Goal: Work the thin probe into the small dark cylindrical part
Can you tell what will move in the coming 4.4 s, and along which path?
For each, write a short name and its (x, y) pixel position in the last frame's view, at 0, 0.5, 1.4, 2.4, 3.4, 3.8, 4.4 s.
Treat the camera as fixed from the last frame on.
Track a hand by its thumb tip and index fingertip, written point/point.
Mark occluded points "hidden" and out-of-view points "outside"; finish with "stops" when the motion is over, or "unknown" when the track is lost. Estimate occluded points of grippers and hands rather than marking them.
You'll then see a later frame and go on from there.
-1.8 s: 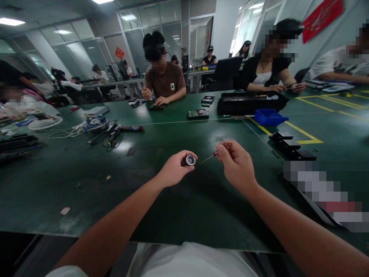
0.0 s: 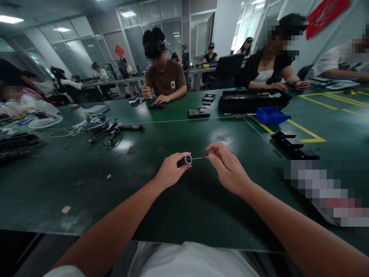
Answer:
right hand: (210, 154)/(206, 151) (213, 146)/(209, 151) (212, 146)/(211, 155) (208, 152)/(203, 149) (208, 154)/(202, 148) (209, 154)/(205, 149) (215, 144)/(211, 149)

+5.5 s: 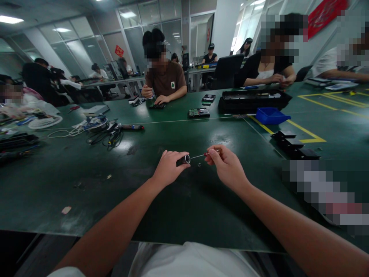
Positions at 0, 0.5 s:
thin metal probe with red handle: (205, 155) (213, 147)
right hand: (210, 149)/(207, 151) (224, 141)/(220, 143)

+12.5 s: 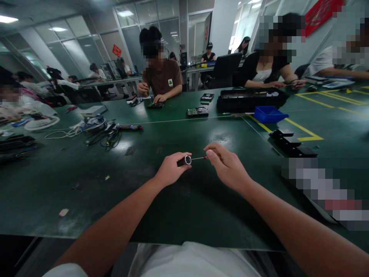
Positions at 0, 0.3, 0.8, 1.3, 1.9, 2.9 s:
small dark cylindrical part with silver rim: (186, 160) (186, 159) (187, 159) (191, 162) (207, 166) (102, 150)
thin metal probe with red handle: (205, 158) (204, 155) (209, 151) (215, 143) (215, 142) (211, 145)
left hand: (190, 167)/(192, 155) (190, 166)/(192, 155) (190, 165)/(193, 154) (197, 169)/(198, 160) (215, 172)/(210, 167) (101, 144)/(105, 144)
right hand: (209, 152)/(204, 151) (208, 151)/(207, 150) (217, 142)/(213, 146) (226, 139)/(221, 139) (228, 138)/(222, 139) (223, 140)/(218, 141)

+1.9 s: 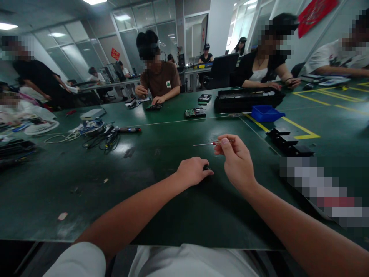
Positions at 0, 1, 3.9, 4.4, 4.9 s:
small dark cylindrical part with silver rim: (205, 167) (100, 153) hidden hidden (40, 170)
thin metal probe with red handle: (211, 143) (208, 145) (204, 150) (205, 150) (202, 154)
left hand: (213, 172)/(208, 167) (100, 148)/(104, 147) unknown
right hand: (223, 138)/(217, 139) (219, 141)/(214, 141) (214, 143)/(210, 145) (213, 143)/(210, 145) (208, 145)/(205, 148)

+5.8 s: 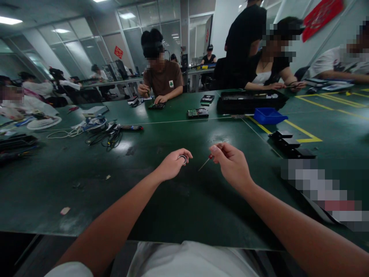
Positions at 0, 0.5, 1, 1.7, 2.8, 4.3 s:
thin metal probe with red handle: (209, 159) (206, 155) (202, 154) (204, 157) stops
left hand: (184, 159)/(192, 159) (182, 165)/(189, 160) (191, 167)/(193, 159) stops
right hand: (211, 146)/(210, 153) (212, 148)/(208, 148) (208, 150)/(205, 149) (208, 151)/(205, 156) (208, 151)/(206, 156) (208, 152)/(203, 147)

